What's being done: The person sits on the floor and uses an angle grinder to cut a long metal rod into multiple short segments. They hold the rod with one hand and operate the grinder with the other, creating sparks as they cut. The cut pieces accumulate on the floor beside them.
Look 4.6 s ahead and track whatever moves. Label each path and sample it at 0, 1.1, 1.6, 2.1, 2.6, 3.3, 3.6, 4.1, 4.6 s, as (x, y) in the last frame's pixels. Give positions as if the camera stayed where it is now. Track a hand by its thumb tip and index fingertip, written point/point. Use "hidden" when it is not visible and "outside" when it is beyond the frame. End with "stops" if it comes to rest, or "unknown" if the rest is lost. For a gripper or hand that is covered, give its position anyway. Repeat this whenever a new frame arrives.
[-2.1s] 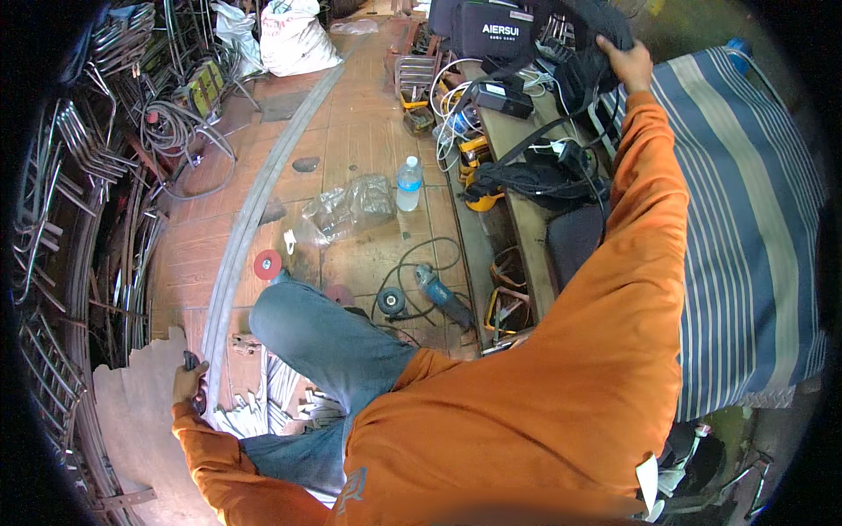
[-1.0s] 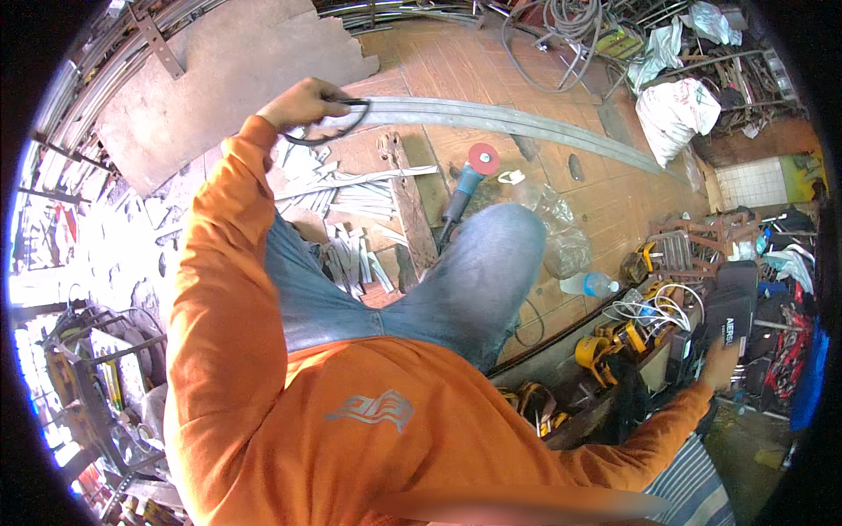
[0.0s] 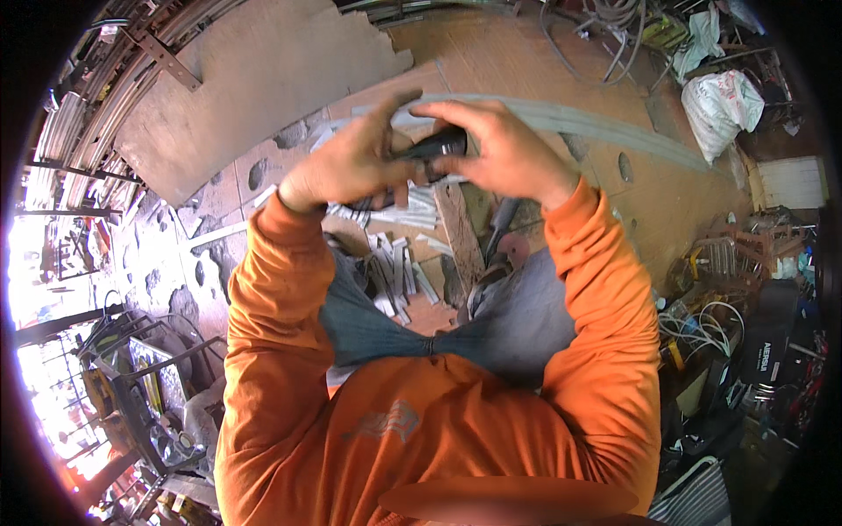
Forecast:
teal angle grinder with red disc: (505, 213) (505, 213) (505, 213) (505, 213) (518, 189) (525, 188) (529, 191) (511, 207) (532, 210)
long flat metal strip: (237, 229) (237, 229) (237, 229) (237, 229) (364, 197) (353, 198) (360, 191) (384, 194) (384, 201)
dark safety glasses: (428, 151) (477, 522) hidden hidden hidden hidden hidden hidden hidden
left hand: (419, 172)/(418, 117) outside outside outside (360, 205)/(348, 192) (384, 198)/(373, 197) (394, 187)/(387, 186) (386, 200)/(374, 195) (385, 209)/(375, 201)
right hand: (442, 154)/(419, 110) outside unknown

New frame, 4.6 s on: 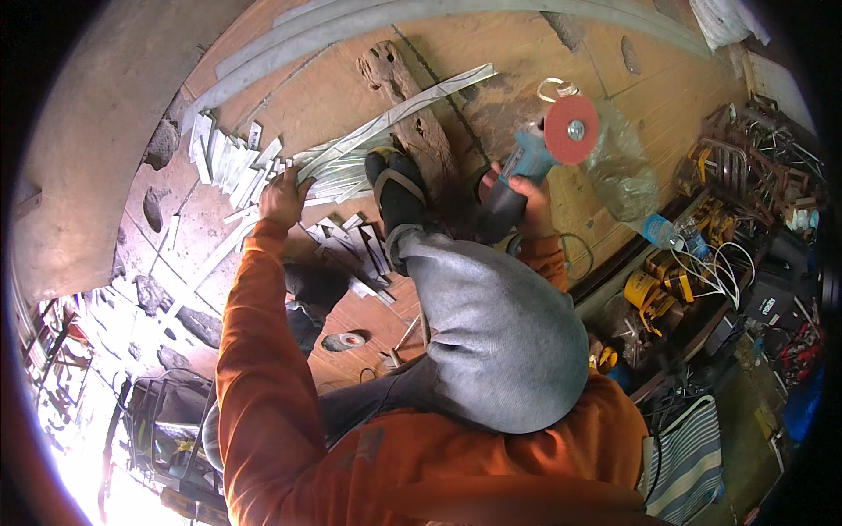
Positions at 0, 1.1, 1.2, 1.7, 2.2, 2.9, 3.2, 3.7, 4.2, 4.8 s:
teal angle grinder with red disc: (530, 160) (524, 126) (527, 125) (521, 138) (523, 138) (523, 136) (524, 133) (526, 126) (527, 121) (529, 118)
long flat metal strip: (308, 170) (315, 168) (315, 168) (334, 155) stops
left hand: (313, 180)/(297, 172) (468, 204)/(463, 158) (467, 208)/(465, 167) (348, 159)/(336, 149) stops
right hand: (513, 175)/(514, 153) (495, 138)/(498, 129) (498, 138)/(503, 130) (500, 157)/(512, 142) (502, 158)/(514, 141) (503, 156)/(516, 138) (502, 155)/(515, 136) (504, 145)/(514, 129) (506, 137)/(518, 120) (508, 135)/(520, 117)

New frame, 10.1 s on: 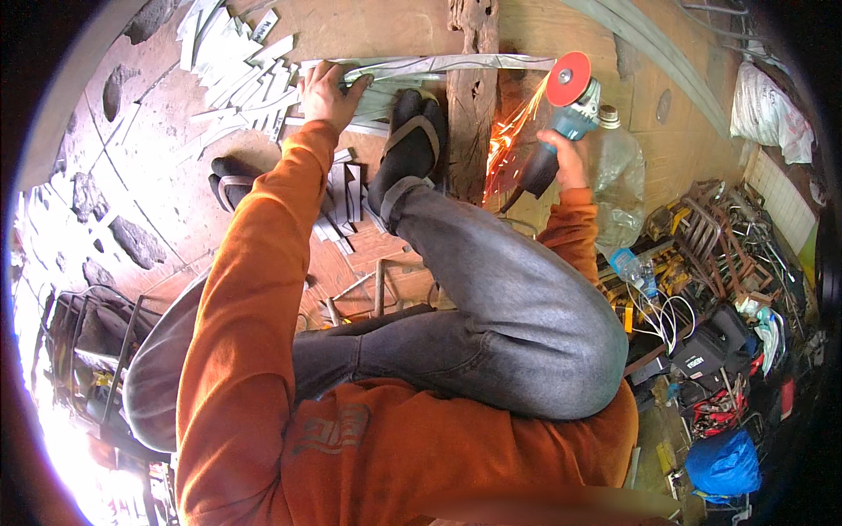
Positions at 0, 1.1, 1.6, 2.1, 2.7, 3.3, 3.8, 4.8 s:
right hand: (541, 133)/(548, 124) (541, 129)/(556, 113) (545, 127)/(558, 113) (536, 141)/(549, 126) (545, 121)/(559, 109) (540, 129)/(551, 120) stops

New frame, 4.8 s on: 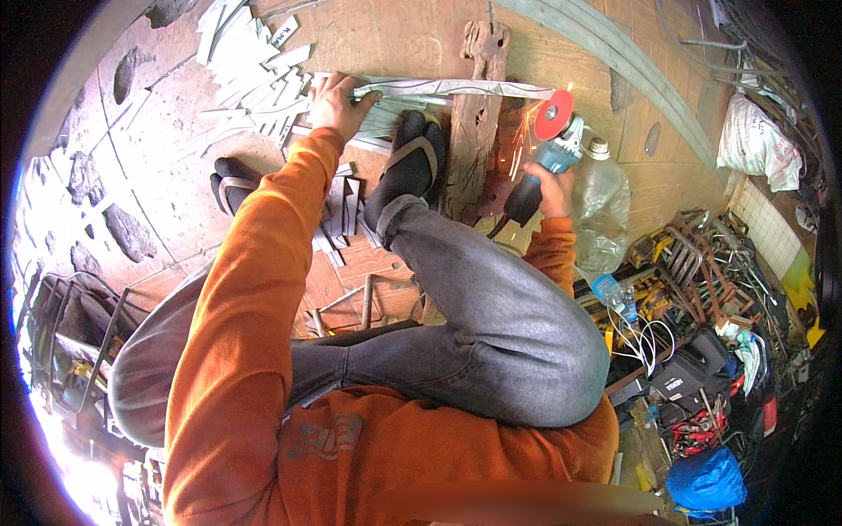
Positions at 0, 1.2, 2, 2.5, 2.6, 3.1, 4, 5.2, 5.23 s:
teal angle grinder with red disc: (554, 156) (562, 149) (558, 151) (559, 146) (561, 147) (554, 177) (566, 163) stops
long flat metal strip: (362, 89) (362, 92) (361, 92) (361, 91) (361, 90) (370, 92) (385, 98) stops
left hand: (380, 96)/(365, 84) (379, 97)/(366, 85) (378, 98)/(364, 85) (378, 97)/(363, 87) (378, 97)/(363, 88) (385, 103)/(373, 86) (397, 105)/(386, 91) stops
right hand: (529, 163)/(544, 150) (536, 158)/(550, 145) (532, 162)/(544, 151) (537, 158)/(546, 147) (536, 158)/(545, 149) (534, 187)/(544, 172) (550, 183)/(563, 164) stops

